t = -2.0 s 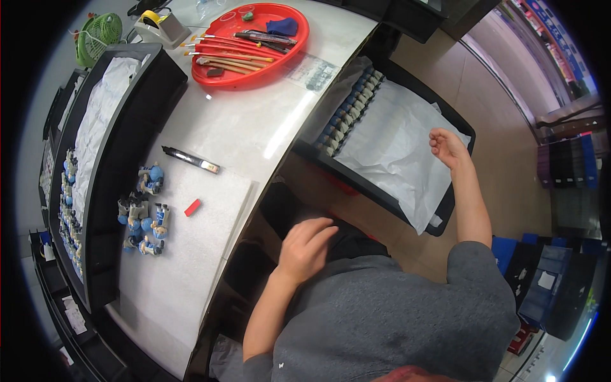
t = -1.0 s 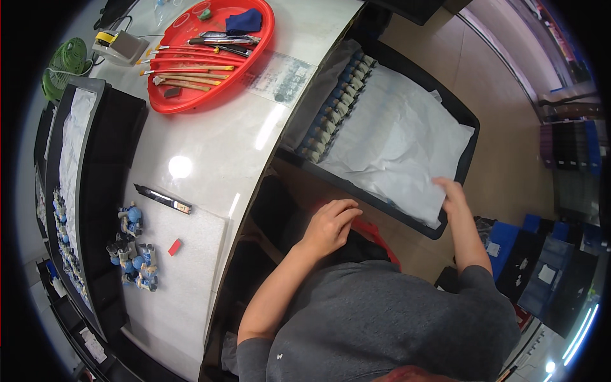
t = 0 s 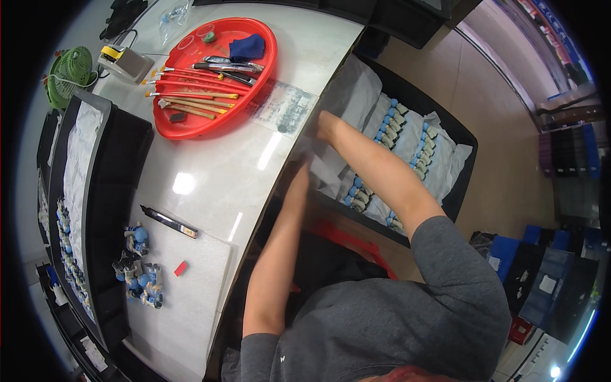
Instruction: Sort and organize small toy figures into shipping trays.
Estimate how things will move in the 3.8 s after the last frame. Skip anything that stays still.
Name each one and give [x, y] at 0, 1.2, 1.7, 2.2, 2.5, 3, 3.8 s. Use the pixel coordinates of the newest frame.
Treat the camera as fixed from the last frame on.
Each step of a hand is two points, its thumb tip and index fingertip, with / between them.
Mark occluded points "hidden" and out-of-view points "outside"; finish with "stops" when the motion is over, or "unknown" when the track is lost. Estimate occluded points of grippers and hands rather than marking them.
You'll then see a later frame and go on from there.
white paper liner sheet: [346, 119] [334, 142] [334, 145] [343, 149] [388, 127] [346, 135] [333, 137]
left hand: [307, 156]/[304, 163] [274, 183]/[267, 179] [270, 204]/[261, 196] [304, 165]/[294, 157] [374, 177]/[373, 165] [343, 187]/[339, 173] [326, 210]/[328, 197]
right hand: [298, 106]/[290, 99] [342, 65]/[347, 48] [332, 71]/[333, 61] [331, 70]/[331, 64] [375, 61]/[373, 52] [349, 100]/[368, 92] [346, 123]/[364, 113]

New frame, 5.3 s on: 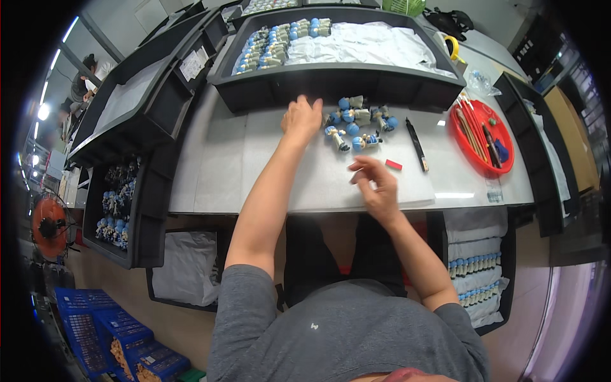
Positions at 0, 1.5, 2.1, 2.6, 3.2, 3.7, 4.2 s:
blue-haired toy figure: hidden [343, 166] [344, 168] [457, 206] [444, 252] [443, 250] hidden
blue-haired toy figure: [337, 138] [337, 138] [337, 138] [337, 138] [337, 138] [337, 138] [345, 148]
left hand: [321, 102]/[309, 102] [329, 160]/[333, 148] [335, 166]/[339, 149] [329, 171]/[332, 157] [324, 171]/[327, 160] [325, 171]/[328, 161] [338, 139]/[331, 132]
right hand: [360, 176]/[355, 159] [346, 185]/[361, 153] [348, 185]/[355, 160] [460, 213]/[465, 206] [443, 254]/[446, 255] [443, 252]/[444, 254] [455, 228]/[460, 220]

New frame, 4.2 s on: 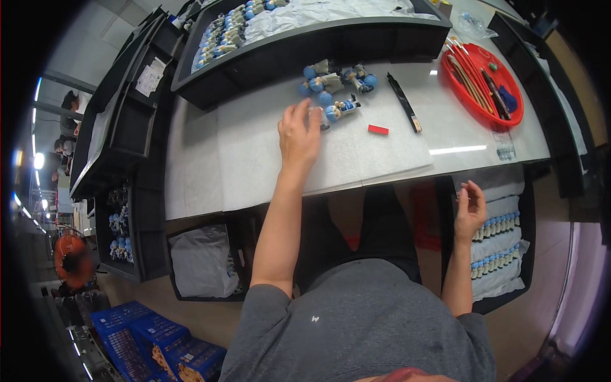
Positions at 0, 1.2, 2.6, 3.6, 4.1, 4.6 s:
blue-haired toy figure: [322, 120] [336, 147] [464, 173] [470, 219] [469, 217] [468, 213]
blue-haired toy figure: [341, 109] [341, 109] [341, 109] [341, 109] [341, 112] [329, 146]
left hand: [312, 112]/[304, 105] [318, 138]/[324, 127] [310, 147]/[311, 132] [325, 146]/[325, 135] [336, 125]/[332, 108] [316, 141]/[322, 126]
right hand: [464, 192]/[469, 183] [344, 164]/[346, 133] [466, 182]/[473, 171] [467, 218]/[470, 218] [460, 188]/[464, 178] [349, 144]/[349, 120]

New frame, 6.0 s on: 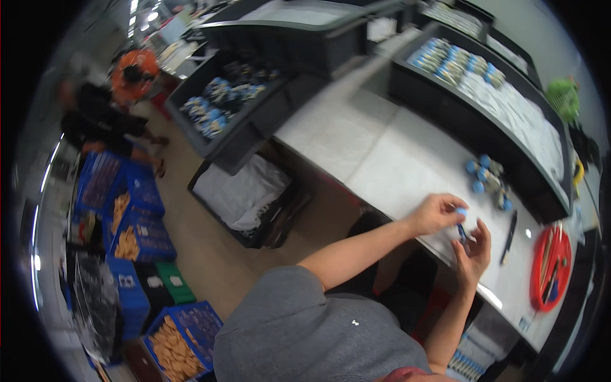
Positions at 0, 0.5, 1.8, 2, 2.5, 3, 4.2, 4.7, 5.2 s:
blue-haired toy figure: [462, 224] [466, 227] [479, 248] [511, 326] [457, 345] [459, 344] [469, 343] stops
blue-haired toy figure: [488, 179] [488, 179] [488, 179] [488, 179] [488, 179] [488, 179] [458, 225] stops
left hand: [462, 219]/[468, 208] [461, 223]/[473, 211] [442, 212]/[452, 198] [442, 208]/[452, 196] [442, 209]/[451, 200] [451, 223]/[457, 218] [454, 224]/[464, 210] [455, 216]/[462, 209] [453, 224]/[462, 210]
right hand: [453, 243]/[477, 222] [461, 244]/[482, 225] [476, 262]/[489, 253] [505, 330]/[514, 329] [457, 346]/[460, 347] [459, 343]/[460, 345] [452, 240]/[470, 219] [450, 241]/[478, 223] [451, 241]/[480, 223]

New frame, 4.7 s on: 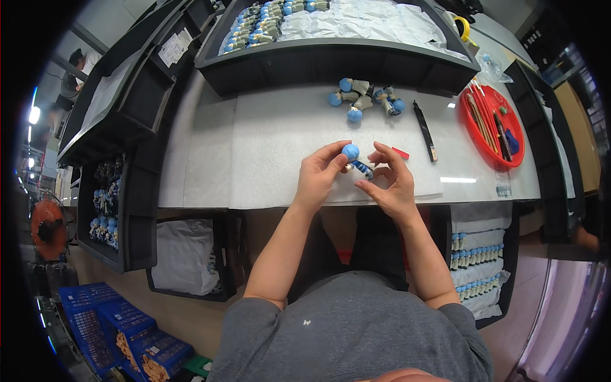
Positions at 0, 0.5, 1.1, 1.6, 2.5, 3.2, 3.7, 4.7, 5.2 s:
blue-haired toy figure: [357, 160] [359, 161] [390, 162] [470, 246] hidden hidden hidden hidden hidden
blue-haired toy figure: [358, 109] [358, 109] [358, 109] [358, 109] [358, 109] [348, 146] [353, 156] stops
left hand: [346, 157]/[350, 144] [350, 164]/[350, 145] [330, 160]/[332, 143] [337, 162]/[339, 148] [352, 163]/[355, 153] [335, 144]/[342, 134] [338, 149]/[345, 135] [340, 155]/[347, 137] [341, 156]/[344, 136]
right hand: [360, 181]/[375, 145] [361, 180]/[377, 143] [402, 177]/[408, 161] [469, 246]/[473, 247] [390, 131]/[376, 112] [360, 161]/[368, 132] [356, 176]/[369, 142] [357, 176]/[371, 138] [358, 177]/[366, 141]

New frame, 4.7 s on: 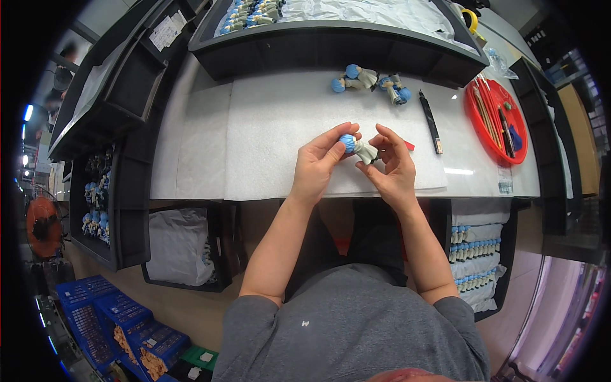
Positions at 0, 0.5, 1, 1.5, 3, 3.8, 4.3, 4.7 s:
blue-haired toy figure: [358, 148] [357, 146] [357, 151] [355, 151] [372, 144] [354, 138] [352, 151] [348, 154]
left hand: [344, 144]/[351, 125] [344, 145]/[348, 124] [345, 142]/[350, 131] [349, 144]/[352, 129] [365, 143]/[363, 131] [334, 128]/[345, 123] [340, 138]/[350, 129] [340, 158]/[342, 135]
right hand: [360, 166]/[376, 127] [361, 167]/[371, 130] [357, 164]/[363, 141] [359, 165]/[369, 145] [390, 142]/[388, 127] [357, 159]/[361, 132] [358, 165]/[365, 137] [361, 161]/[362, 145]

